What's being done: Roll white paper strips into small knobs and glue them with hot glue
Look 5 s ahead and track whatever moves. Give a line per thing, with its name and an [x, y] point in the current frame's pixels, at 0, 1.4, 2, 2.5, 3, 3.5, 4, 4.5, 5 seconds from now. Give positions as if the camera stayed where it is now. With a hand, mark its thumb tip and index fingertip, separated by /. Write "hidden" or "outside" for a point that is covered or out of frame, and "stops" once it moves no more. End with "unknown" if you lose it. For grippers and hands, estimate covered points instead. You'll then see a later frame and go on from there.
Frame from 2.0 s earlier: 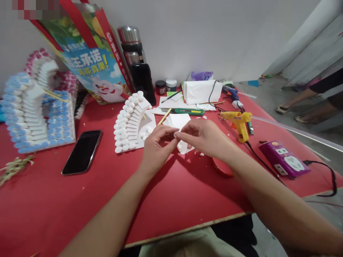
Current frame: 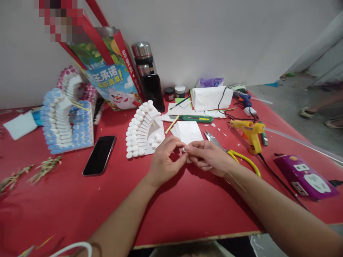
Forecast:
small white paper knob: [183, 150] [136, 154] hidden hidden hidden hidden hidden hidden hidden
scissors with red and yellow handles: [230, 155] [230, 155] [230, 155] [230, 155] [226, 155] [240, 152] stops
left hand: [186, 152]/[187, 150] [144, 154]/[146, 152] [160, 175]/[163, 167] [181, 185]/[173, 161] [215, 202]/[214, 175] [194, 173]/[195, 160] [174, 160]/[183, 158] [172, 134]/[170, 149] [174, 138]/[175, 143]
right hand: [185, 145]/[189, 155] [201, 132]/[199, 135] [196, 134]/[195, 138] [208, 124]/[202, 131] [229, 163]/[225, 157] [200, 174]/[200, 157] outside/[270, 224] [189, 165]/[193, 149] [184, 152]/[189, 149]

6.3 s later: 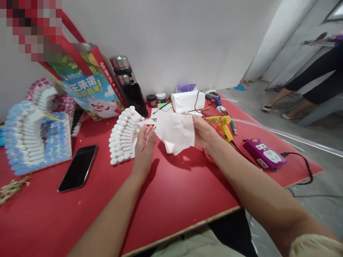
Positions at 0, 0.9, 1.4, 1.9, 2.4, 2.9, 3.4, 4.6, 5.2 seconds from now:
white tissue paper sheet: [175, 131] [174, 147] [172, 142] [171, 144] [170, 146] [175, 152] [180, 159] [176, 147] [179, 152]
left hand: [153, 133]/[149, 124] [160, 138]/[159, 138] [155, 140]/[159, 135] [157, 137]/[158, 137] [152, 135]/[161, 135] [163, 141]/[165, 138] [164, 142]/[169, 139] [159, 141]/[164, 141] [165, 145]/[166, 140]
right hand: [183, 124]/[183, 124] [168, 142]/[164, 135] [172, 132]/[169, 132] [168, 133]/[163, 130] [170, 135]/[165, 136] [166, 133]/[164, 134] [168, 129]/[174, 136] [175, 124]/[171, 129] [169, 147]/[170, 145]

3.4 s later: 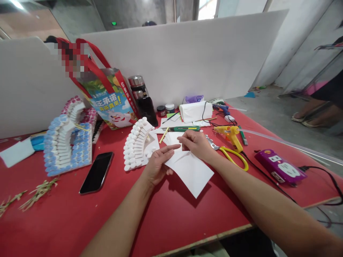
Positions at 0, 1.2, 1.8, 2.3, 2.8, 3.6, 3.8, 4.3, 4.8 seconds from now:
white tissue paper sheet: [190, 168] [185, 155] [188, 160] [187, 159] [196, 163] [197, 164] [198, 164] [200, 167] [194, 163]
left hand: [175, 150]/[179, 147] [169, 149]/[174, 149] [175, 154]/[176, 148] [172, 150]/[173, 148] [175, 152]/[174, 153] [175, 152]/[172, 151] [175, 152]/[173, 152] [169, 154]/[176, 154] [170, 150]/[175, 152]
right hand: [178, 138]/[184, 145] [185, 134]/[181, 138] [179, 155]/[179, 153] [179, 153]/[181, 151] [171, 155]/[174, 163] [173, 153]/[177, 159] [174, 153]/[178, 159] [178, 153]/[181, 154] [179, 154]/[182, 157]

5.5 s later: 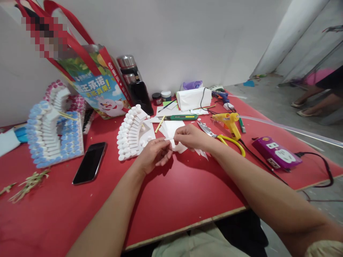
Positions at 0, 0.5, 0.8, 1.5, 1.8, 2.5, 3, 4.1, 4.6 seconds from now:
white tissue paper sheet: [185, 146] [184, 146] [188, 146] [187, 148] [187, 150] [188, 151] [186, 151] [192, 155] [188, 153]
left hand: [172, 141]/[172, 149] [171, 141]/[166, 148] [172, 142]/[167, 145] [169, 134]/[169, 148] [173, 139]/[172, 151] [174, 145]/[174, 153] [169, 141]/[173, 153] [170, 143]/[168, 150] [168, 140]/[167, 149]
right hand: [175, 141]/[179, 145] [176, 137]/[179, 140] [177, 132]/[180, 137] [177, 133]/[180, 138] [173, 142]/[179, 147] [175, 146]/[180, 150] [175, 144]/[180, 149] [173, 142]/[177, 144] [170, 135]/[173, 140]

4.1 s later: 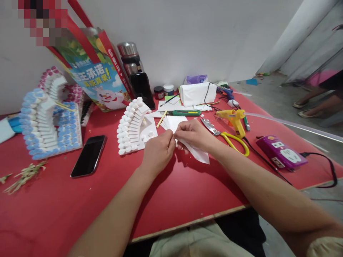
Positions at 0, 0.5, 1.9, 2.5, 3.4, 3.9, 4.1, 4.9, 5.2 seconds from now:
left hand: [172, 138]/[170, 145] [170, 134]/[169, 145] [170, 138]/[169, 143] [175, 134]/[175, 143] [174, 133]/[179, 130] [172, 133]/[176, 132] stops
right hand: [176, 137]/[180, 139] [173, 129]/[176, 135] [174, 136]/[179, 136] [174, 134]/[177, 134] [172, 134]/[177, 135] [170, 133]/[177, 133] [172, 126]/[178, 132] [172, 129]/[174, 135] [173, 133]/[177, 136]

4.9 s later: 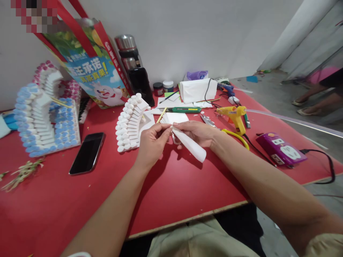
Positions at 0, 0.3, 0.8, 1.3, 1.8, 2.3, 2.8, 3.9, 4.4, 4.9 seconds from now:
white tissue paper sheet: [191, 145] [189, 146] [189, 144] [187, 146] [188, 145] [191, 136] [191, 141] [188, 137] [187, 143] [182, 143]
right hand: [172, 126]/[174, 132] [173, 130]/[177, 133] [173, 131]/[177, 130] [172, 130]/[175, 132] [173, 131]/[175, 132] [180, 115]/[178, 126] [175, 131]/[173, 133] [176, 124]/[172, 124] [168, 131]/[176, 133] [169, 129]/[174, 133]

